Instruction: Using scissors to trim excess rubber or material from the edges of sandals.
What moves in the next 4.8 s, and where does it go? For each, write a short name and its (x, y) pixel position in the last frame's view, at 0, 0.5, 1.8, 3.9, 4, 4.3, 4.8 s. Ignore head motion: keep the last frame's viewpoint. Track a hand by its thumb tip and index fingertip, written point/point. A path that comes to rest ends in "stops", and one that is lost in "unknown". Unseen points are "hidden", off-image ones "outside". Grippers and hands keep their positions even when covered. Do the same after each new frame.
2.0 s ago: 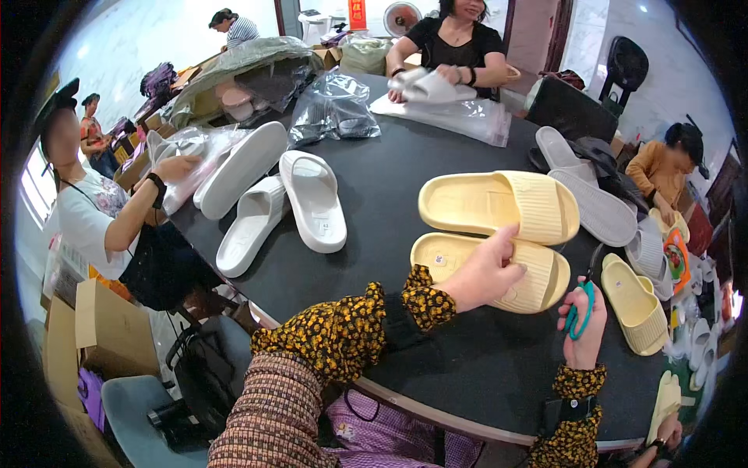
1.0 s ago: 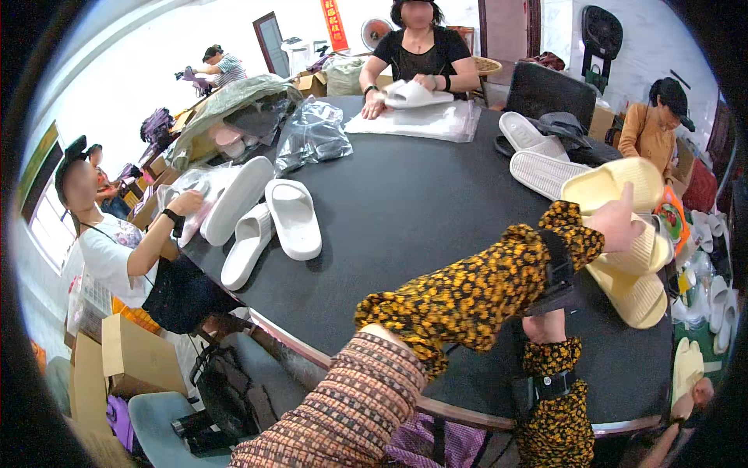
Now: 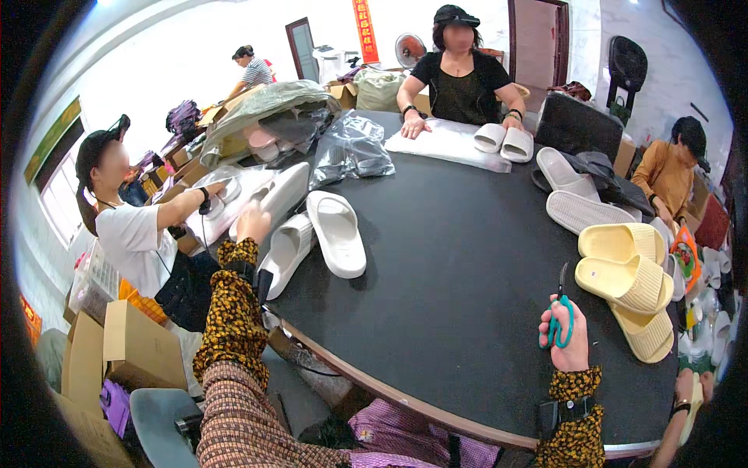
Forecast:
teal-handled scissors: (561, 314) (547, 316) (543, 315) (528, 310) (526, 311) (511, 322) (513, 327)
pair of light grey sandals: (276, 197) (412, 81) (602, 233) stops
white ribbed sandal: (284, 254) (284, 254) (280, 251) (490, 207) (490, 206) (457, 201) (476, 220)
white ribbed sandal: (337, 233) (337, 233) (337, 233) (502, 275) (503, 275) (480, 265) (492, 283)
left hand: (266, 213)/(260, 207) (365, 82)/(354, 82) (273, 235)/(261, 246) (450, 240)/(465, 227) (449, 240)/(464, 225) (425, 235)/(438, 220) (440, 248)/(456, 234)
right hand: (557, 302)/(554, 298) (540, 306)/(537, 299) (537, 308)/(533, 303) (522, 307)/(534, 291) (521, 310)/(533, 293) (507, 328)/(519, 308) (509, 332)/(518, 312)

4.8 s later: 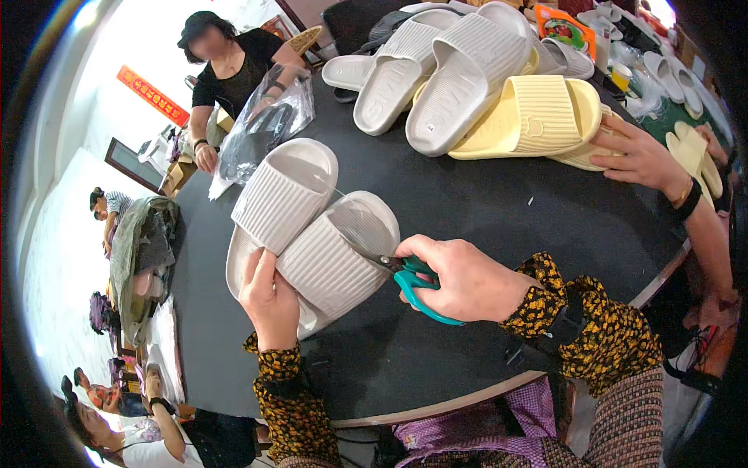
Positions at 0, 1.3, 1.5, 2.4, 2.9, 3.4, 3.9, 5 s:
teal-handled scissors: (409, 278) (421, 246) (421, 244) (427, 232) (445, 242) (407, 295) (416, 290) (445, 236)
white ribbed sandal: (280, 211) (324, 207) (322, 205) (306, 212) (333, 220) stops
white ribbed sandal: (337, 262) (365, 286) (364, 287) (350, 272) (347, 285) (347, 285) (347, 285) (367, 274)
left hand: (274, 268)/(273, 244) (303, 272)/(315, 252) (300, 273)/(314, 253) (297, 261)/(300, 244) (310, 252)/(315, 248) (304, 267)/(311, 271) (306, 246)/(309, 248) (320, 246)/(308, 242)
right hand: (407, 289)/(403, 257) (420, 254)/(418, 220) (416, 253)/(416, 215) (416, 240)/(417, 198) (428, 248)/(422, 230) (401, 301)/(391, 287) (406, 301)/(392, 288) (442, 230)/(426, 221)

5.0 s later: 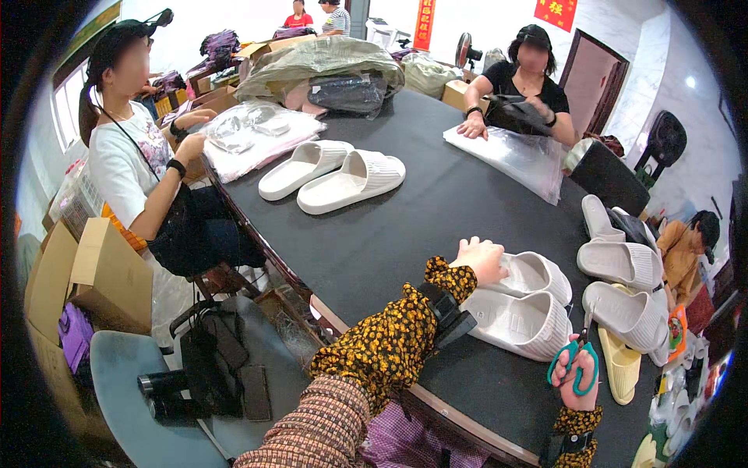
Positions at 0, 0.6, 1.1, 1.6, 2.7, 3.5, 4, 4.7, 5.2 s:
teal-handled scissors: (579, 353) (587, 353) (615, 353) (624, 353) (568, 366) (578, 362) (584, 370) stops
white ribbed sandal: (524, 277) (530, 294) (543, 330) stops
white ribbed sandal: (517, 323) (519, 344) (552, 377) (558, 365) stops
thin clear plastic string: hidden hidden hidden (553, 340) (564, 316) (498, 280) (440, 248) hidden hidden
left hand: (504, 275)/(494, 260) (520, 292)/(503, 287) (534, 321)/(517, 318) (538, 333)/(542, 330) (563, 293)/(560, 303) (565, 287)/(561, 297) (342, 301)/(348, 316) (298, 375)/(291, 374) (347, 387)/(346, 374)
right hand: (587, 350)/(574, 337) (594, 349)/(582, 335) (625, 350)/(618, 332) (632, 349)/(623, 332) (571, 367)/(552, 357) (580, 355)/(564, 348) (594, 355)/(575, 347) stops

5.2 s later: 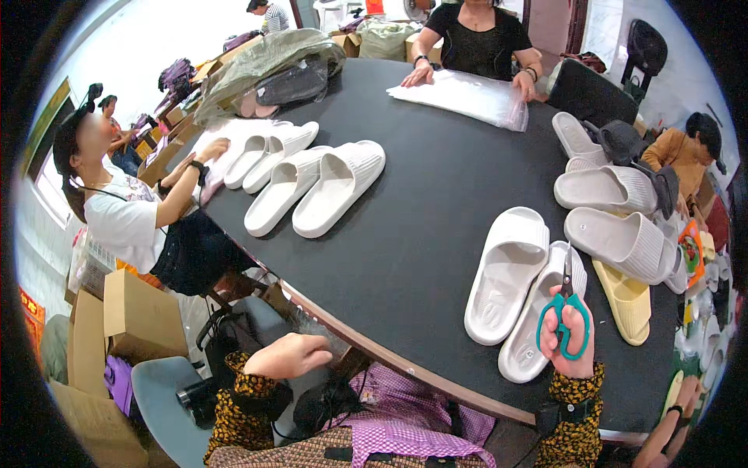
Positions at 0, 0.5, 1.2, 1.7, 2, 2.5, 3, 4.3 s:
teal-handled scissors: (565, 314) (595, 289) (583, 287) (563, 290) (551, 292) (563, 303) (540, 314) (562, 301)
white ribbed sandal: (507, 274) (507, 274) (499, 240) (527, 270) (520, 270) (506, 192) (484, 177) (532, 213)
white ribbed sandal: (540, 316) (540, 316) (505, 302) (482, 317) (485, 326) (510, 267) (508, 246) (526, 286)
left hand: (327, 359)/(328, 346) (473, 324)/(479, 300) (494, 263)/(495, 250) (475, 272)/(494, 274) (481, 283)/(502, 278) (471, 217)/(489, 208) (452, 209)/(468, 194) (488, 246)/(512, 239)
right hand: (571, 303)/(554, 290) (588, 285)/(585, 262) (578, 286)/(579, 271) (560, 286)/(568, 270) (547, 291)/(558, 273) (555, 307)/(565, 285) (534, 319)/(546, 295) (556, 310)/(572, 286)

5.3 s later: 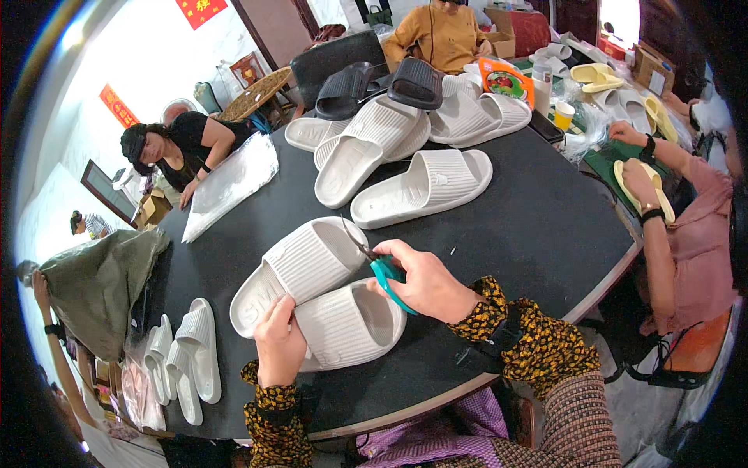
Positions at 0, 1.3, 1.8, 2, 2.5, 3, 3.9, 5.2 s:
teal-handled scissors: (385, 273) (379, 274) (379, 280) (394, 266) (417, 235) (395, 263) (405, 265) (406, 264)
white ribbed sandal: (299, 274) (318, 283) (308, 295) (252, 269) (236, 261) (250, 235) (333, 89) (516, 182)
white ribbed sandal: (341, 328) (338, 334) (342, 350) (338, 327) (324, 273) (317, 269) (394, 155) (514, 209)
left hand: (290, 314)/(293, 299) (273, 312)/(267, 301) (268, 324)/(270, 319) (232, 309)/(238, 305) (259, 310)/(256, 307) (304, 295)/(294, 289) (352, 185)/(356, 181) (279, 250)/(274, 239)
right hand: (371, 284)/(379, 254) (371, 285)/(371, 257) (371, 297)/(367, 266) (380, 276)/(379, 246) (400, 242)/(402, 224) (379, 276)/(378, 254) (391, 237)/(387, 250) (392, 248)/(388, 254)

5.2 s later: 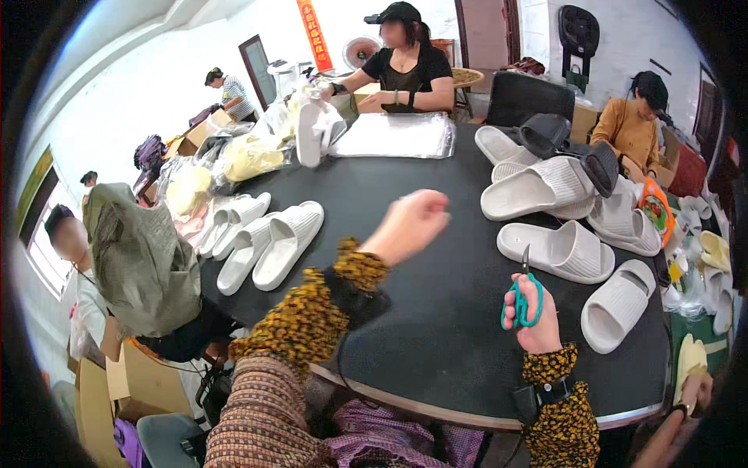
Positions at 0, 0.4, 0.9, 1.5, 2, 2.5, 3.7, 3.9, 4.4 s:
teal-handled scissors: (525, 295) (520, 296) (519, 297) (527, 289) (509, 298) (482, 316) (490, 309) (494, 307) (499, 305)
pair of white ribbed sandals: (271, 247) (277, 244) (282, 245) (442, 261) (468, 293) stops
left hand: (440, 216)/(440, 204) (269, 236)/(268, 220) (280, 226)/(279, 227) (426, 214)/(424, 220) (473, 241)/(474, 246) (452, 236)/(454, 242) (438, 263)/(436, 269) (429, 263)/(426, 269) (350, 275)/(348, 283)
right hand: (526, 276)/(516, 279) (520, 279)/(512, 282) (519, 278)/(512, 283) (524, 279)/(517, 272) (508, 295)/(490, 284) (482, 321)/(461, 309) (486, 309)/(471, 305) (489, 305)/(478, 301) (491, 306)/(480, 300)

